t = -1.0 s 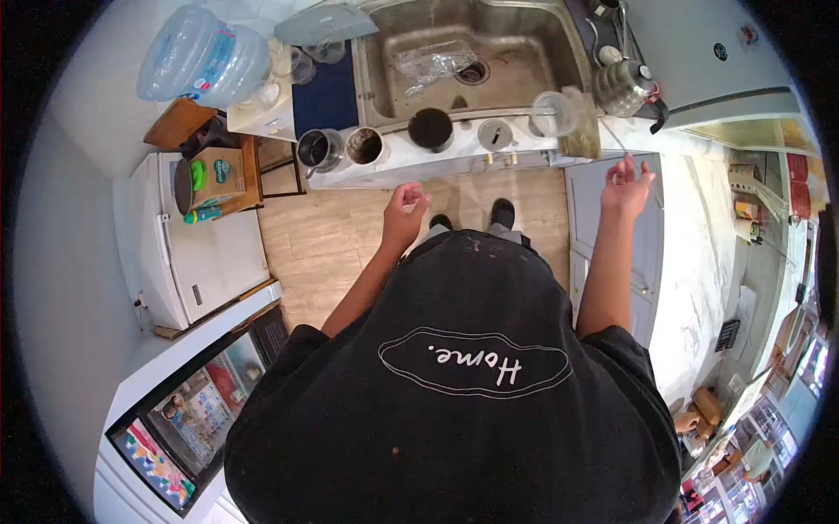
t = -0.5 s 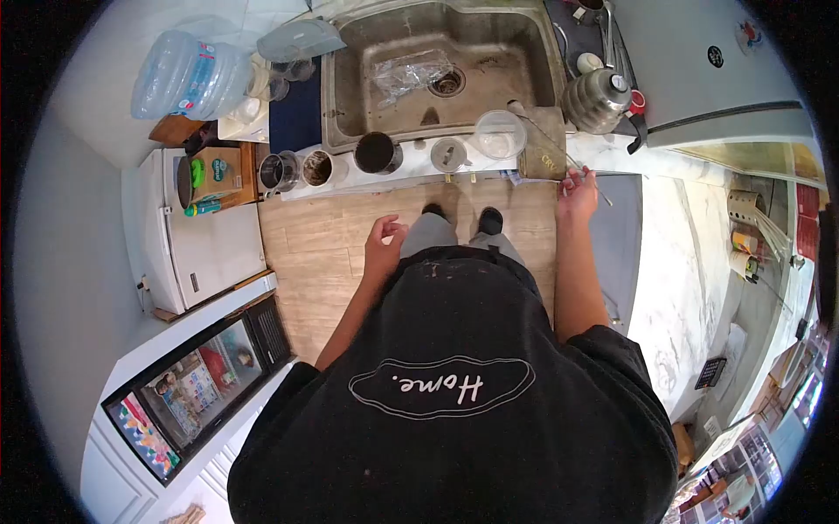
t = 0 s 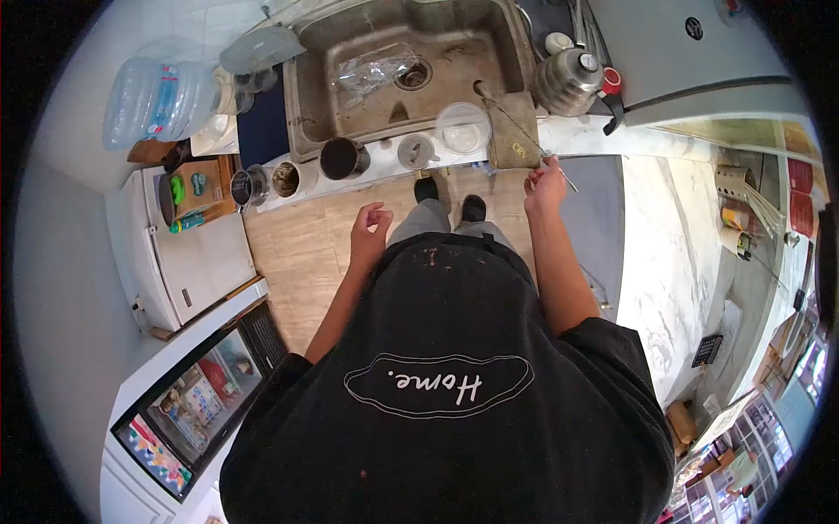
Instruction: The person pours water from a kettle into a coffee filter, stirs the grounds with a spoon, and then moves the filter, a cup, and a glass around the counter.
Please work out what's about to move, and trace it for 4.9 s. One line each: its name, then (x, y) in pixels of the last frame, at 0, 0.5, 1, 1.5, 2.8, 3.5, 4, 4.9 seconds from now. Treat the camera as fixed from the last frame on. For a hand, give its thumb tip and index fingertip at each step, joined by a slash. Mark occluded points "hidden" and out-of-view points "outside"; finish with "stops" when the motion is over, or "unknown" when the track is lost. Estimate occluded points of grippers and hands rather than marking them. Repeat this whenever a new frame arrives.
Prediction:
cup of dark coffee: (342, 159) (342, 159) (342, 159) (342, 159) (337, 160) (334, 160) (306, 147) (241, 118)
left hand: (389, 214)/(382, 205) (393, 206)/(387, 198) (391, 216)/(383, 209) (364, 242)/(357, 235) (276, 237)/(275, 234) (269, 223)/(268, 220) (242, 202)/(239, 196) (228, 112)/(201, 103)
right hand: (555, 157)/(545, 160) (552, 159)/(539, 163) (515, 186)/(513, 182) (395, 205)/(397, 164) (330, 182)/(321, 135) (328, 180)/(321, 133) (303, 169)/(293, 119) (246, 135)/(230, 88)

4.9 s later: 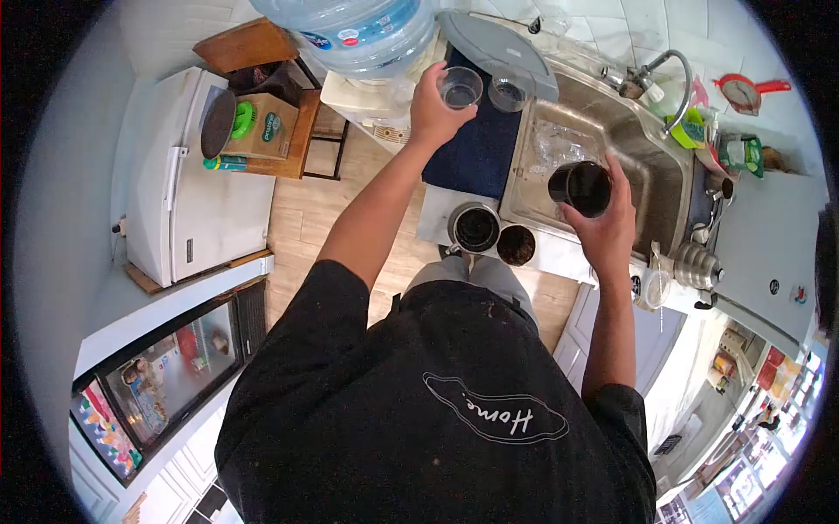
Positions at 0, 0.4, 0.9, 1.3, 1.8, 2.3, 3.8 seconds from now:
cup of dark coffee: (581, 187) (524, 136) (444, 82) (450, 70) (457, 72) (458, 74) (470, 83)
clear plastic cup: (459, 89) (384, 183) (364, 227) (366, 233) (367, 234) (371, 228) (466, 140)
clear plastic cup: (509, 92) (509, 92) hidden hidden hidden hidden (580, 214)
left hand: (474, 109)/(441, 64) (403, 192)/(356, 160) (381, 235)/(332, 212) (379, 240)/(333, 216) (381, 242)/(334, 216) (385, 239)/(338, 210) (477, 168)/(455, 114)
right hand: (567, 205)/(606, 154) (517, 157)/(538, 89) (446, 103)/(443, 43) (453, 88)/(449, 38) (460, 92)/(458, 47) (463, 97)/(461, 46) (567, 226)/(610, 189)

